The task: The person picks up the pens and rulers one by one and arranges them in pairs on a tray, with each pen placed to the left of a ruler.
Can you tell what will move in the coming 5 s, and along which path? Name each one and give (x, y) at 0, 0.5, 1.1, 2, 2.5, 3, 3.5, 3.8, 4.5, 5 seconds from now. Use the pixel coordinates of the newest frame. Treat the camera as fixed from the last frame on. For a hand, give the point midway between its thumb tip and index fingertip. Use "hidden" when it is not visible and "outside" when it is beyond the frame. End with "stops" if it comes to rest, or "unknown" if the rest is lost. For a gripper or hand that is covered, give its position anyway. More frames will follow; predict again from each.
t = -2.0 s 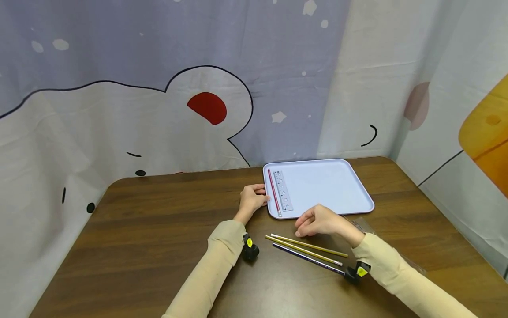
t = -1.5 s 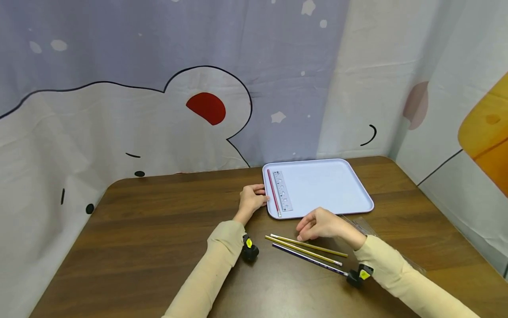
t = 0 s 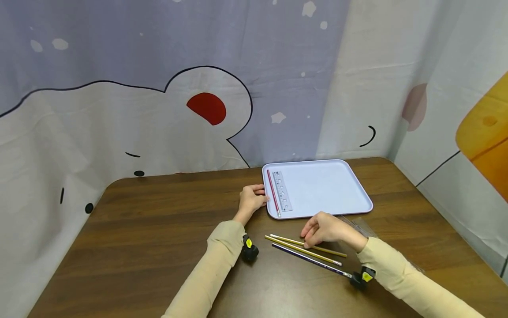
yellow pencil: (308, 246) (308, 246) (308, 246) (308, 245) (308, 245) (308, 243) (308, 243) (308, 242) (308, 236) (309, 231)
right hand: (301, 241) (301, 242) (301, 242) (301, 243) (301, 243) (300, 241) (301, 240) (301, 240) (302, 234) (302, 229)

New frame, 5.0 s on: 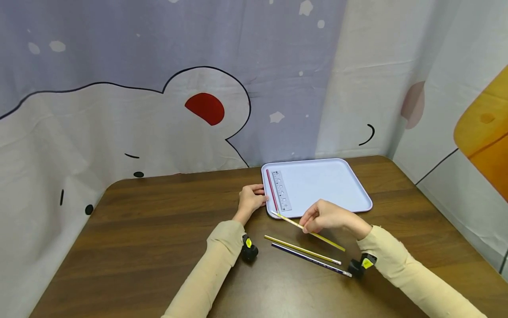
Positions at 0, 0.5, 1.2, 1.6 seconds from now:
yellow pencil: (308, 231) (308, 224) (306, 215) (304, 209)
right hand: (301, 228) (301, 222) (297, 212) (295, 207)

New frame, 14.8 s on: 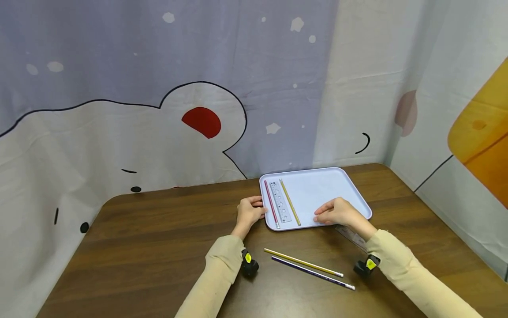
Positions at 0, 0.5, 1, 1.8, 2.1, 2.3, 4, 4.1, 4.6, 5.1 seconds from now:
right hand: (311, 216) (315, 220) (322, 224) (334, 228) (338, 229) (343, 230) (377, 248) (379, 249) (381, 252) (381, 253)

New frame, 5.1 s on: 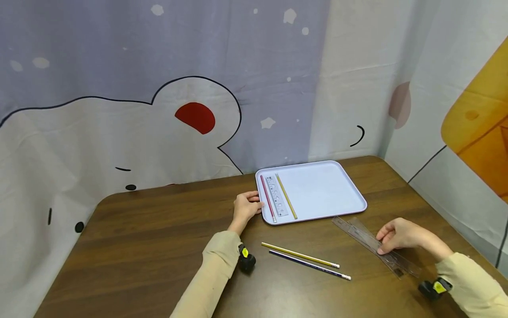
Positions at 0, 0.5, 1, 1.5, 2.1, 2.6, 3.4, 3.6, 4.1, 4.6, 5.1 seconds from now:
clear plastic ruler: (375, 246) (375, 245) (375, 245) (376, 244) (377, 246) (374, 243) (376, 239) (376, 238) (368, 233) (358, 227) (348, 220)
right hand: (375, 245) (375, 245) (374, 242) (372, 241) (370, 240) (367, 238) (369, 232) (368, 231) (362, 228) (352, 222) (343, 214)

